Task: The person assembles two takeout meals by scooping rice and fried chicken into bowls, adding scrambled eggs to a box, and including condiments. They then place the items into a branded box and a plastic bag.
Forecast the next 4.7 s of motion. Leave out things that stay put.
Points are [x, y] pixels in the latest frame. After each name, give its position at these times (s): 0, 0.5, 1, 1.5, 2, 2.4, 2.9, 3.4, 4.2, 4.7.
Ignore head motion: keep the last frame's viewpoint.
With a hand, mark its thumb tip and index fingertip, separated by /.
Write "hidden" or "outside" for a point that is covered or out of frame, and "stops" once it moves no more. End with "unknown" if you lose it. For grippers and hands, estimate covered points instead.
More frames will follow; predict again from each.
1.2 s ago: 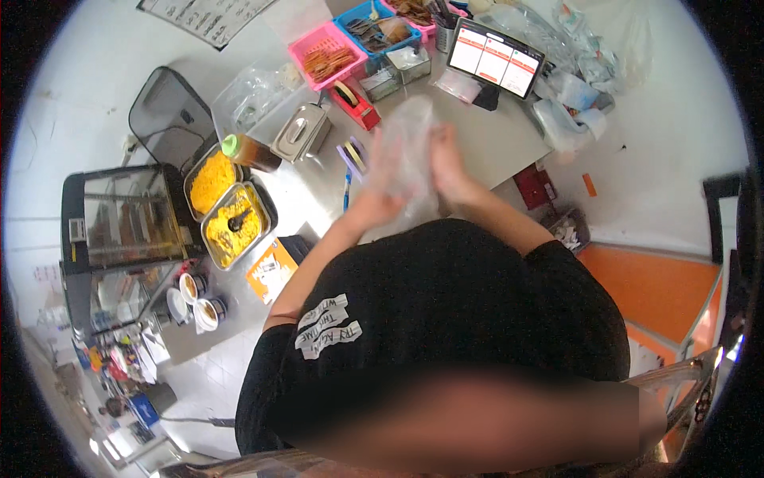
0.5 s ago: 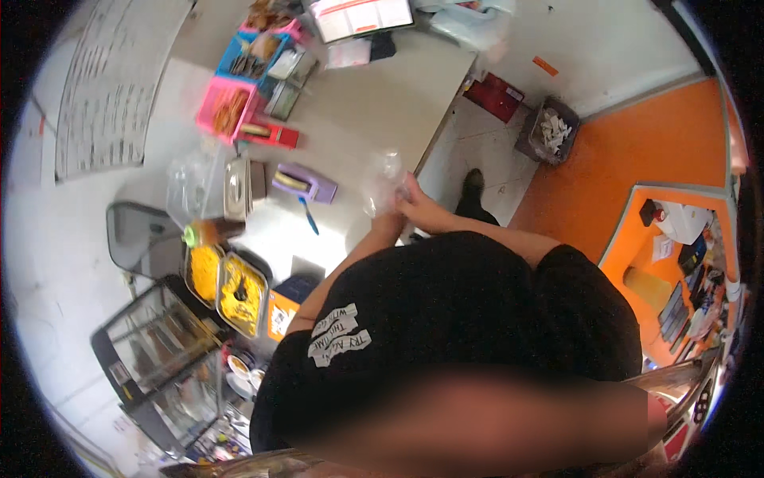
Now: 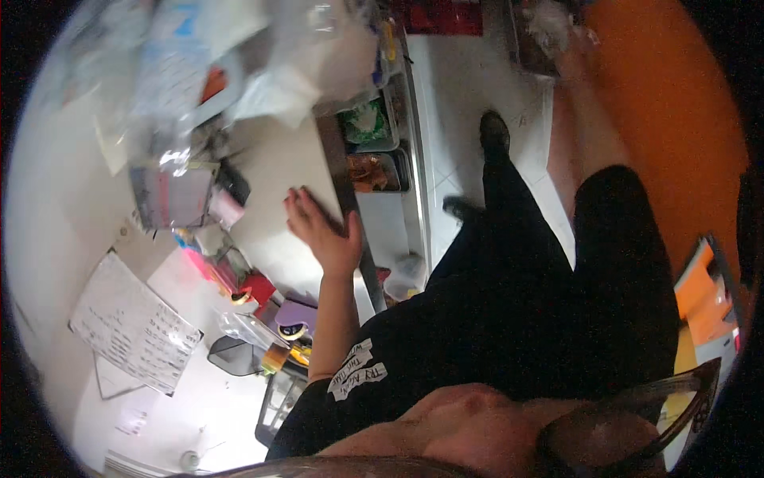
stacked green and blue plastic lids: hidden [353, 58] [353, 58] [353, 58] [353, 58] [348, 67] [316, 86] [328, 59] [355, 67] hidden
left hand: [351, 218]/[300, 193] [341, 225]/[281, 209] [336, 244]/[269, 235] unknown
right hand: [557, 45]/[565, 31] [541, 34]/[547, 32] [373, 78]/[381, 78] [380, 70]/[388, 70] [401, 63]/[408, 61] [371, 69]/[387, 59] [317, 117]/[327, 94] [332, 108]/[350, 86] [371, 79]/[394, 61] [323, 125]/[327, 103]

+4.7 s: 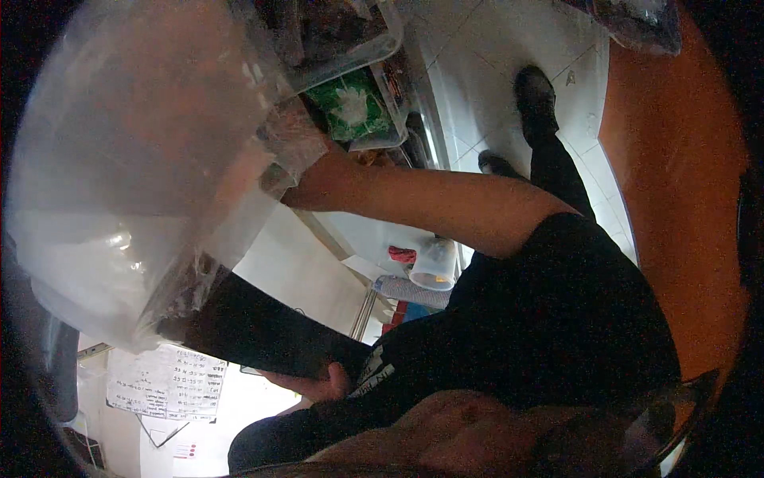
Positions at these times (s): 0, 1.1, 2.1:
right hand: [260, 173]/[257, 131] [349, 5]/outside [521, 236]/[530, 221]

